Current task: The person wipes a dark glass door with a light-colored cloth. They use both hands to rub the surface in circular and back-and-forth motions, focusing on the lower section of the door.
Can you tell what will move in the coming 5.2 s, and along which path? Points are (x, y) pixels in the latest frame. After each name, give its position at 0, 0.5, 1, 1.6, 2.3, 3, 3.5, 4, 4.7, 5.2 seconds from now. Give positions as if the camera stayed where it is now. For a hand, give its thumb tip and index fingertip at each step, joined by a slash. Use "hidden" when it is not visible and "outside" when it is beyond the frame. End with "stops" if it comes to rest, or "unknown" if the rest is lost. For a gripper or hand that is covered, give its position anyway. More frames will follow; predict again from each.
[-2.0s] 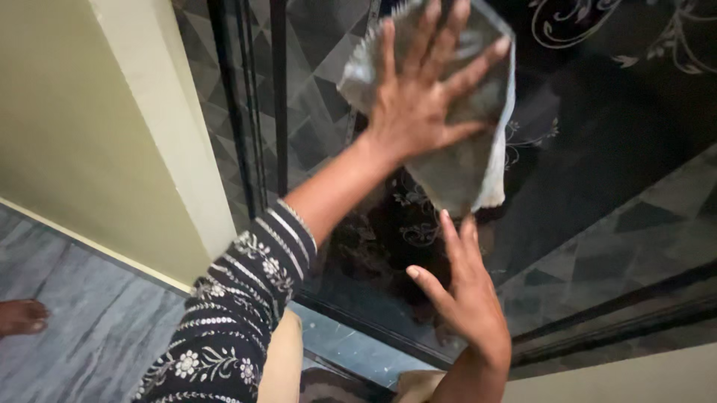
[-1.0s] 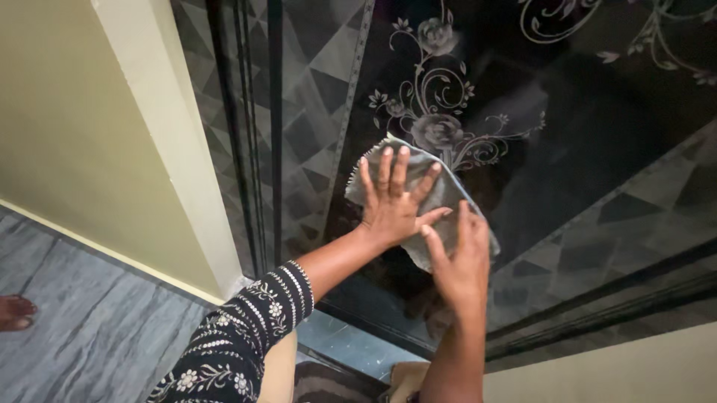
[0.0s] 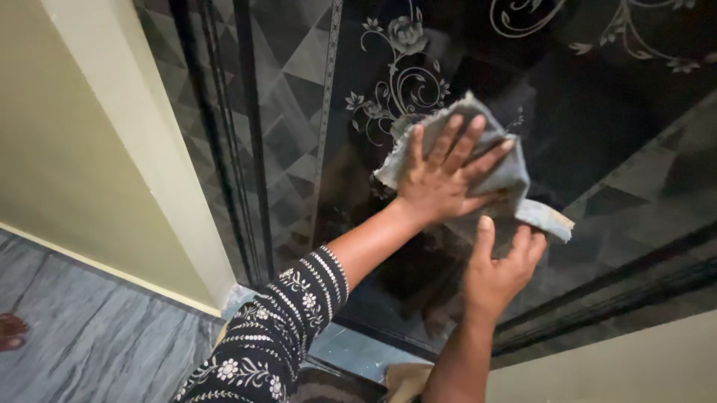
light grey-blue frayed cloth: (470, 170) (481, 207) (573, 238) (435, 204) (497, 73) (475, 130) (420, 80) (415, 59) (359, 87) (311, 76)
left hand: (504, 196)/(506, 145) (453, 234)/(477, 191) (512, 272)/(537, 240) (375, 400)/(401, 394) (359, 202)/(372, 198) (390, 185)/(373, 151) (359, 175)/(334, 139) (367, 192)/(340, 145) (334, 176)/(296, 133) (297, 166)/(262, 139)
right hand: (482, 220)/(522, 212) (469, 213)/(500, 211) (563, 233)/(590, 243) (389, 201)/(453, 186) (393, 77)/(475, 13) (413, 131)/(472, 77) (327, 97)/(378, 34) (350, 81)/outside (299, 114)/(302, 33) (253, 102)/(260, 27)

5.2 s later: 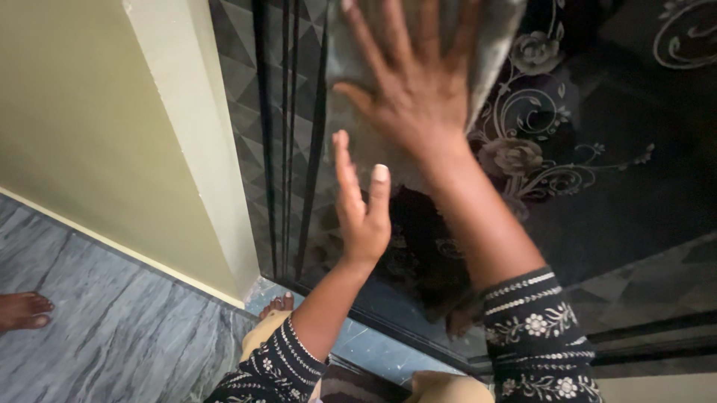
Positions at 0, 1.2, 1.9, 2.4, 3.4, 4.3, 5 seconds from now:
light grey-blue frayed cloth: (414, 67) (525, 212) (673, 186) (616, 153) outside (708, 227) (668, 288)
left hand: (382, 173)/(341, 136) (505, 252)/(459, 207) (389, 187)/(373, 168) (510, 248)/(486, 205) (557, 294)/(557, 244) (564, 297)/(560, 246) (566, 320)/(570, 286)
right hand: (340, 92)/(363, 2) (473, 203)/(533, 179) (599, 167)/outside (531, 140)/(620, 91) (621, 153)/outside (672, 207)/outside (638, 259)/outside

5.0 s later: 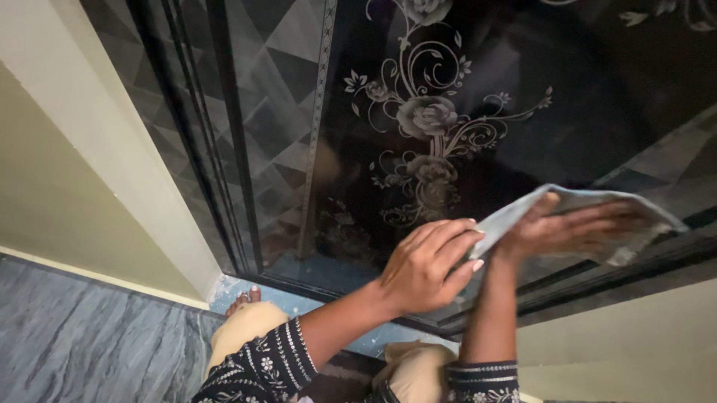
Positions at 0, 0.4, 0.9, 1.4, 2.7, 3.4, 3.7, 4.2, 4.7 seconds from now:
light grey-blue frayed cloth: (577, 221) (551, 153) (448, 181) (442, 129) (356, 131) (335, 157) (384, 165) (460, 158) (409, 202)
left hand: (476, 264)/(477, 232) (418, 201)/(402, 166) (416, 208)/(409, 185) (337, 200)/(248, 166) (403, 144)/(363, 86) (360, 150)/(308, 109) (427, 170)/(389, 119) (512, 183)/(513, 121) (447, 218)/(436, 176)
right hand: (551, 197)/(620, 211) (497, 130)/(596, 119) (397, 163)/(462, 146) (376, 118)/(435, 68) (400, 213)/(426, 180) (412, 224)/(431, 193) (434, 229)/(453, 200) (515, 228)/(527, 206) (468, 225)/(477, 221)

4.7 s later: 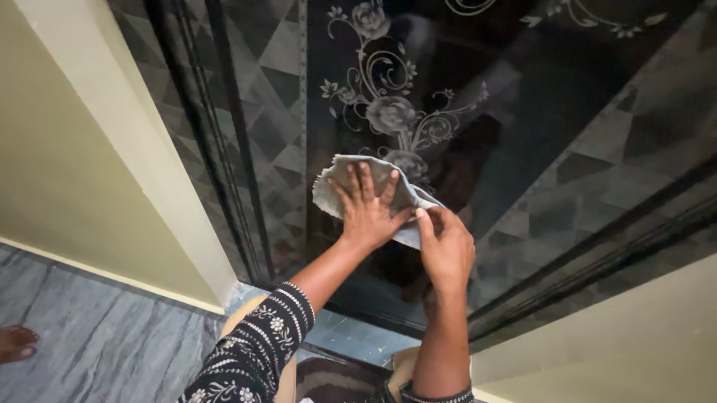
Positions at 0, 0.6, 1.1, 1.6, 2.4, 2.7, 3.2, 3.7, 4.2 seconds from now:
light grey-blue frayed cloth: (375, 197) (495, 149) (443, 205) (484, 187) (522, 216) (442, 171) (545, 131) (445, 163) (417, 81)
left hand: (415, 211)/(395, 174) (535, 185)/(552, 127) (468, 224)/(477, 182) (511, 221)/(531, 168) (515, 239)/(560, 222) (459, 198)/(490, 167) (580, 175)/(623, 112) (462, 191)/(484, 154) (467, 115)/(478, 27)
right hand: (422, 211)/(433, 209) (515, 230)/(533, 213) (477, 229)/(490, 225) (507, 229)/(530, 218) (524, 246)/(549, 244) (462, 221)/(486, 204) (513, 233)/(570, 208) (440, 210)/(480, 186) (408, 220)/(450, 177)

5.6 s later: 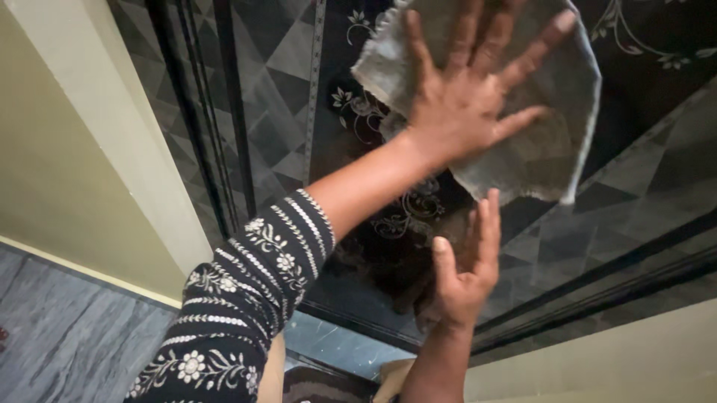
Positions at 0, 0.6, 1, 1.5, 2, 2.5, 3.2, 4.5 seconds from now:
light grey-blue frayed cloth: (487, 90) (376, 90) (410, 36) (424, 144) (531, 68) (507, 102) (559, 55) (518, 12)
left hand: (550, 124)/(557, 42) (424, 129)/(422, 56) (479, 52)/outside (469, 170)/(474, 118) (506, 69)/outside (481, 117)/(482, 59) (482, 52)/outside (428, 34)/outside
right hand: (438, 238)/(484, 199) (384, 225)/(422, 182) (395, 231)/(434, 185) (426, 207)/(454, 176) (495, 88)/(552, 50) (476, 131)/(536, 87) (532, 67)/(617, 10) outside

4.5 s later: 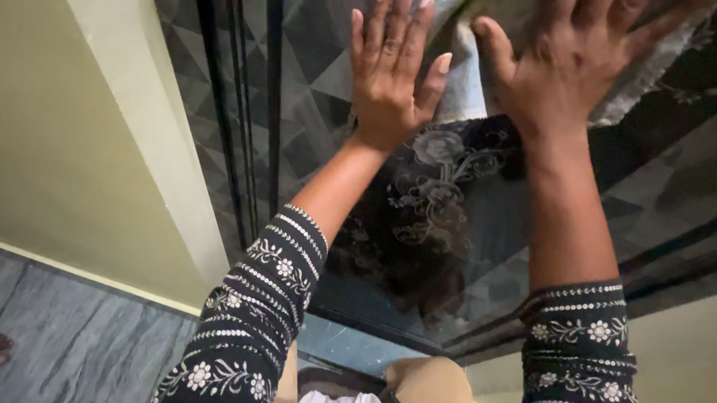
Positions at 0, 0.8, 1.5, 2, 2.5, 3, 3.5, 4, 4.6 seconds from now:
light grey-blue frayed cloth: (527, 39) (457, 74) (422, 10) (405, 6) (352, 27) (395, 14) (350, 14) (399, 67) (390, 21)
left hand: (441, 57)/(423, 5) (397, 80)/(390, 35) (345, 51)/outside (315, 40)/outside (308, 57)/outside (327, 77)/(311, 26) (314, 65)/(287, 11) (337, 110)/(338, 56) (336, 106)/(324, 53)
right hand: (474, 15)/outside (401, 85)/(450, 16) (364, 28)/outside unknown

